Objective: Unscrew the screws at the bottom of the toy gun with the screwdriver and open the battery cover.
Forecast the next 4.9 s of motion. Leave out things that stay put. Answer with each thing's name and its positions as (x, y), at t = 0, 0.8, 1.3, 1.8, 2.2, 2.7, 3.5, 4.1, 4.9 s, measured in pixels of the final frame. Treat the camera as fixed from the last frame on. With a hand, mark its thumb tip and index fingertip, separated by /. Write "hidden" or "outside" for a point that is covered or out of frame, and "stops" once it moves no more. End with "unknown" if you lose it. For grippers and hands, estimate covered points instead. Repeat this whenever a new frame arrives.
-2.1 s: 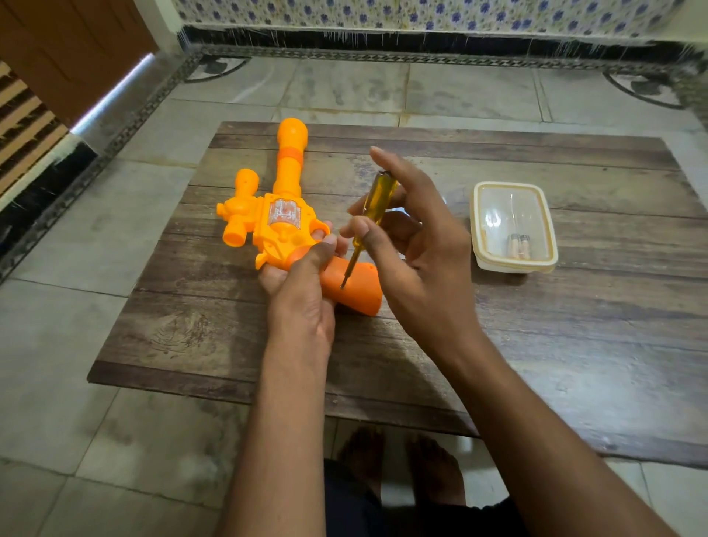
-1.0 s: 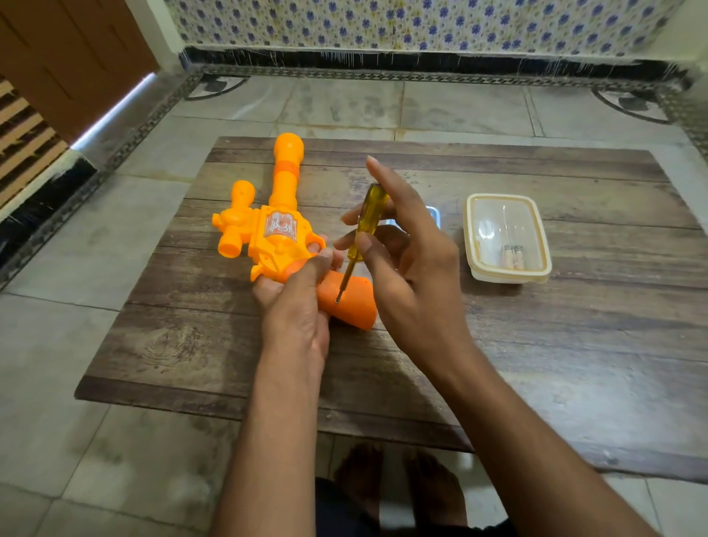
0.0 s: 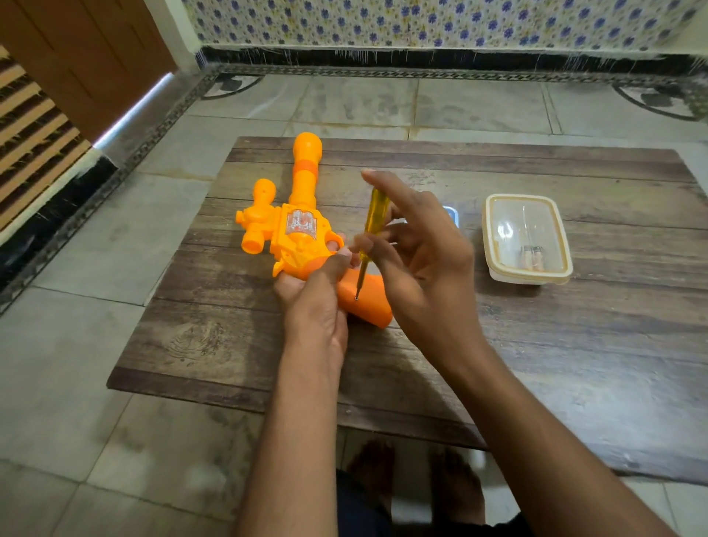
orange toy gun: (301, 231) (298, 231) (298, 232) (288, 232) (254, 243) (254, 244) (268, 223) (314, 206) (266, 203)
yellow screwdriver: (372, 230) (371, 234) (380, 234) (400, 215) (368, 222) (341, 227) (346, 236) stops
orange battery cover: (366, 297) (364, 296) (365, 295) (353, 294) (317, 306) (319, 304) (325, 289) (327, 286) (330, 282)
small screw: hidden (354, 300) (354, 298) (342, 297) (306, 312) (308, 311) (324, 293) hidden hidden
left hand: (354, 256)/(328, 237) (354, 256)/(328, 236) (354, 253)/(330, 237) (339, 252)/(315, 235) (287, 257)/(281, 244) (286, 258)/(283, 244) (256, 234)/(287, 223) (362, 230)/(312, 181) (297, 217)/(249, 201)
right hand: (364, 238)/(374, 176) (367, 235)/(379, 173) (385, 242)/(384, 174) (408, 211)/(423, 191) (356, 238)/(341, 224) (338, 248)/(345, 243) (336, 254)/(345, 290) (351, 283)/(333, 279) (425, 307)/(401, 290)

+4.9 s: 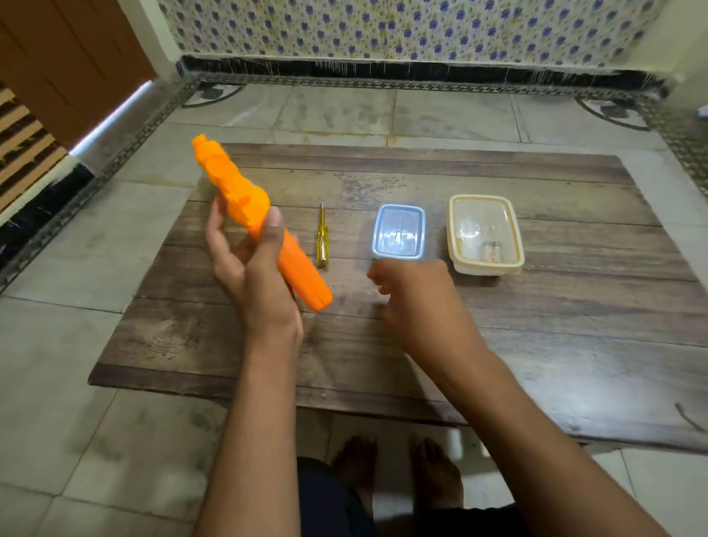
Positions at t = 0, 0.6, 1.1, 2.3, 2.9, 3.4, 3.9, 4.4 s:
orange toy gun: (246, 202) (237, 227) (230, 239) (254, 231) stops
orange battery cover: (306, 275) (298, 282) (290, 283) (321, 277) (315, 281) (307, 279) (318, 273) (431, 293)
left hand: (274, 214)/(229, 201) (226, 249)/(240, 236) (231, 250)/(247, 238) (245, 240)/(280, 226) (253, 240)/(270, 230) (252, 241)/(261, 237) (254, 236)/(268, 236) (241, 244)/(270, 232)
right hand: (394, 296)/(372, 281) (396, 307)/(402, 300) (405, 315)/(407, 317) (342, 296)/(332, 267) (326, 295)/(328, 277) (329, 303)/(329, 285) (342, 277)/(336, 269) (441, 300)/(457, 309)

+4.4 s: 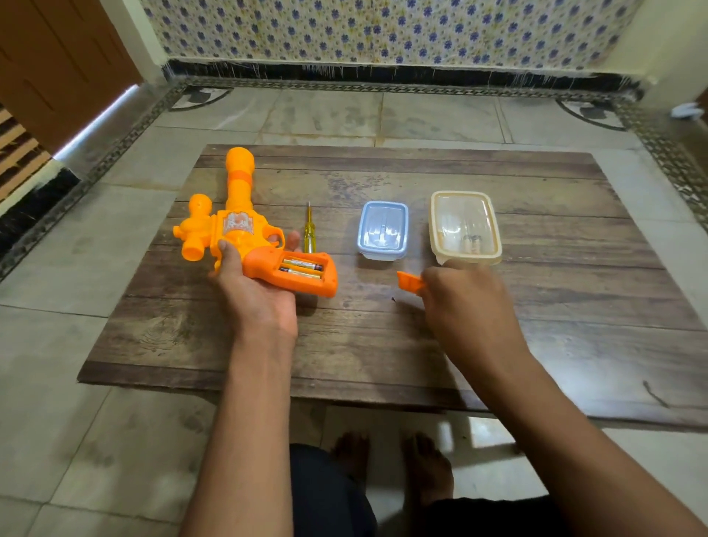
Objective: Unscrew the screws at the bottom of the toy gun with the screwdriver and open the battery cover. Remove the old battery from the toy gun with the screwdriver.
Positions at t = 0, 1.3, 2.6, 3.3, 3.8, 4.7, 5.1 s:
orange toy gun: (238, 229) (219, 239) (233, 237) (235, 236) (244, 232) (257, 230) (259, 232)
yellow screwdriver: (309, 230) (309, 230) (303, 245) (294, 244) (271, 223) (273, 207) (278, 206)
AA battery: (303, 264) (277, 284) (297, 279) (298, 276) (300, 279) (313, 283) (304, 279)
AA battery: (300, 273) (273, 294) (294, 288) (295, 287) (298, 289) (307, 293) (307, 294)
left hand: (228, 240)/(257, 229) (196, 251)/(234, 240) (213, 253)/(242, 247) (217, 247)/(245, 247) (226, 250)/(261, 241) (238, 243)/(259, 237) (238, 244)/(258, 239)
right hand: (422, 291)/(437, 298) (336, 259)/(323, 250) (332, 232)/(317, 216) (294, 240)/(294, 219) (255, 220)/(261, 168) (270, 198)/(262, 156) (272, 192)/(264, 155)

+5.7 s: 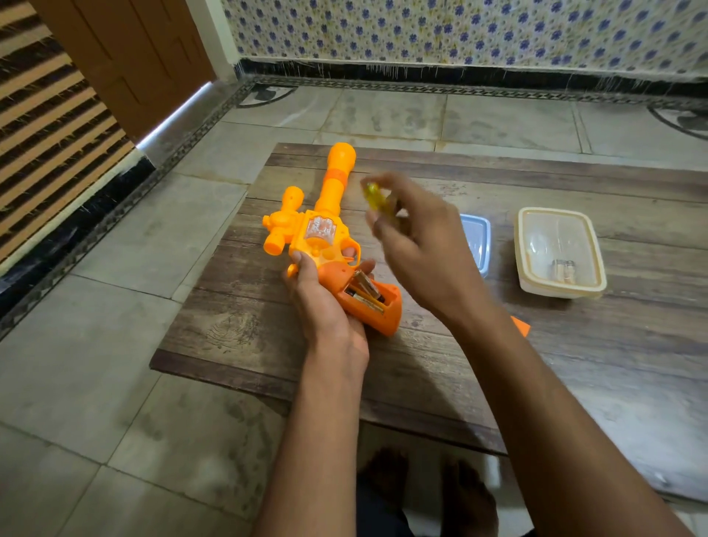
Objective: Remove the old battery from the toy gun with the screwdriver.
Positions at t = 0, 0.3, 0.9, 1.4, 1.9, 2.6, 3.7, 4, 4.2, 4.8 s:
orange toy gun: (319, 237) (315, 235) (292, 241) (295, 242) (296, 241) (302, 234) stops
yellow screwdriver: (378, 203) (374, 258) (373, 260) (378, 256) (385, 229) (391, 253) (421, 257) (429, 259) (425, 253) (404, 250)
AA battery: (371, 287) hidden hidden hidden hidden hidden (403, 231) stops
AA battery: (364, 300) (355, 302) (337, 307) (342, 307) (342, 304) (350, 293) (344, 288) (345, 286) stops
left hand: (297, 248)/(324, 245) (292, 252)/(321, 245) (271, 257)/(301, 254) (275, 258)/(304, 255) (276, 254)/(304, 251) (281, 248)/(306, 248) (278, 253)/(297, 245) stops
right hand: (376, 213)/(366, 183) (360, 273)/(357, 251) (397, 264)/(388, 264) (391, 260)/(390, 264) (371, 232)/(380, 241) (381, 244)/(375, 241) (432, 236)/(433, 251) (443, 240)/(438, 251) (437, 234)/(437, 237) (397, 233)/(410, 239)

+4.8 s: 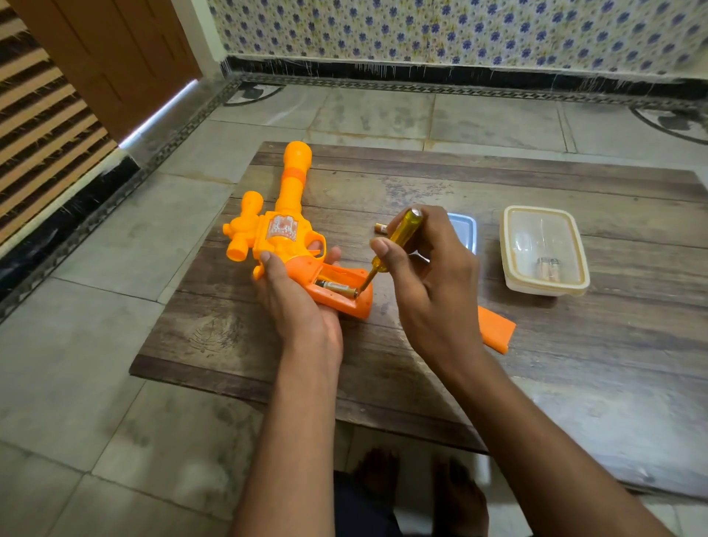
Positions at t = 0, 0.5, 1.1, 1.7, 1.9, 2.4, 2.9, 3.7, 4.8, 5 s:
orange toy gun: (282, 235) (279, 236) (280, 237) (281, 235) (280, 237) (273, 242) (274, 242) (283, 225) (260, 236) (271, 221)
yellow screwdriver: (388, 250) (398, 250) (411, 245) (358, 274) (377, 265) (376, 265) (378, 259) (387, 223) (338, 221) (345, 212)
AA battery: (336, 288) (335, 287) (339, 287) (342, 285) (343, 266) (365, 255) (382, 246) hidden hidden hidden
AA battery: hidden hidden hidden hidden hidden hidden hidden (333, 289) (314, 296) (325, 287)
left hand: (264, 250)/(286, 245) (264, 252)/(286, 244) (265, 253)/(286, 245) (265, 250)/(290, 245) (264, 252)/(290, 243) (256, 261)/(282, 248) (257, 260)/(280, 249) (275, 240)/(269, 234) (245, 256)/(257, 247) (264, 240)/(269, 227)
right hand: (382, 233)/(394, 239) (401, 235)/(407, 235) (418, 229)/(422, 223) (349, 290)/(344, 256) (358, 265)/(365, 249) (405, 260)/(394, 248) (404, 259)/(393, 238) (371, 222)/(381, 219) (360, 217)/(343, 193) (369, 257)/(344, 251)

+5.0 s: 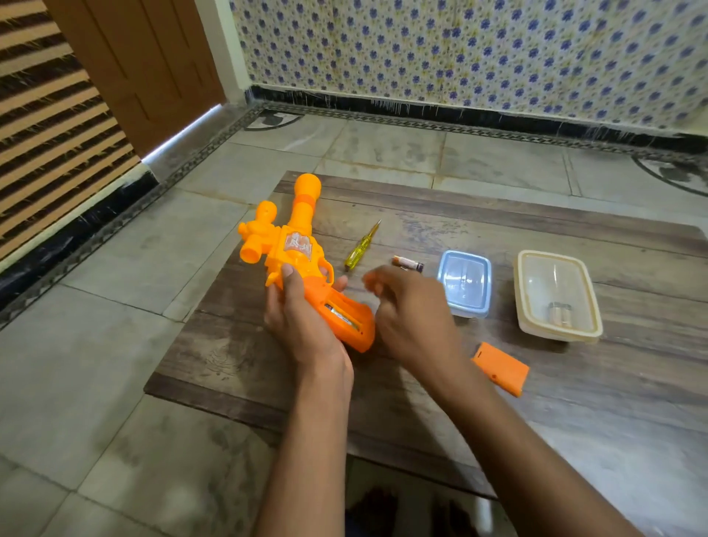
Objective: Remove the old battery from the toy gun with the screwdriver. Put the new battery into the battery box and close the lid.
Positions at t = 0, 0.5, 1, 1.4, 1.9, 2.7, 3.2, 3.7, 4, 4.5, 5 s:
orange toy gun: (297, 251) (352, 219) (369, 231) (367, 229) (364, 227) (298, 235) (282, 277) (281, 285) stops
AA battery: (343, 318) hidden hidden hidden hidden (376, 284) (382, 282) (381, 281) (385, 281) (394, 286) (394, 286)
left hand: (289, 269)/(293, 257) (378, 256)/(345, 227) (392, 268)/(375, 233) (390, 267)/(373, 233) (392, 267)/(376, 228) (312, 259)/(276, 248) (300, 300)/(287, 318) (293, 312)/(280, 327) (299, 311)/(286, 331) (351, 270)/(351, 262) (482, 289)/(489, 282)
right hand: (389, 292)/(365, 284) (380, 309)/(353, 303) (378, 326)/(353, 310) (380, 319)/(357, 310) (377, 320)/(362, 303) (397, 313)/(388, 301) (397, 306)/(396, 304) (401, 306)/(400, 301) (405, 301)/(404, 297) (438, 284)/(424, 275) (568, 297)/(570, 280)

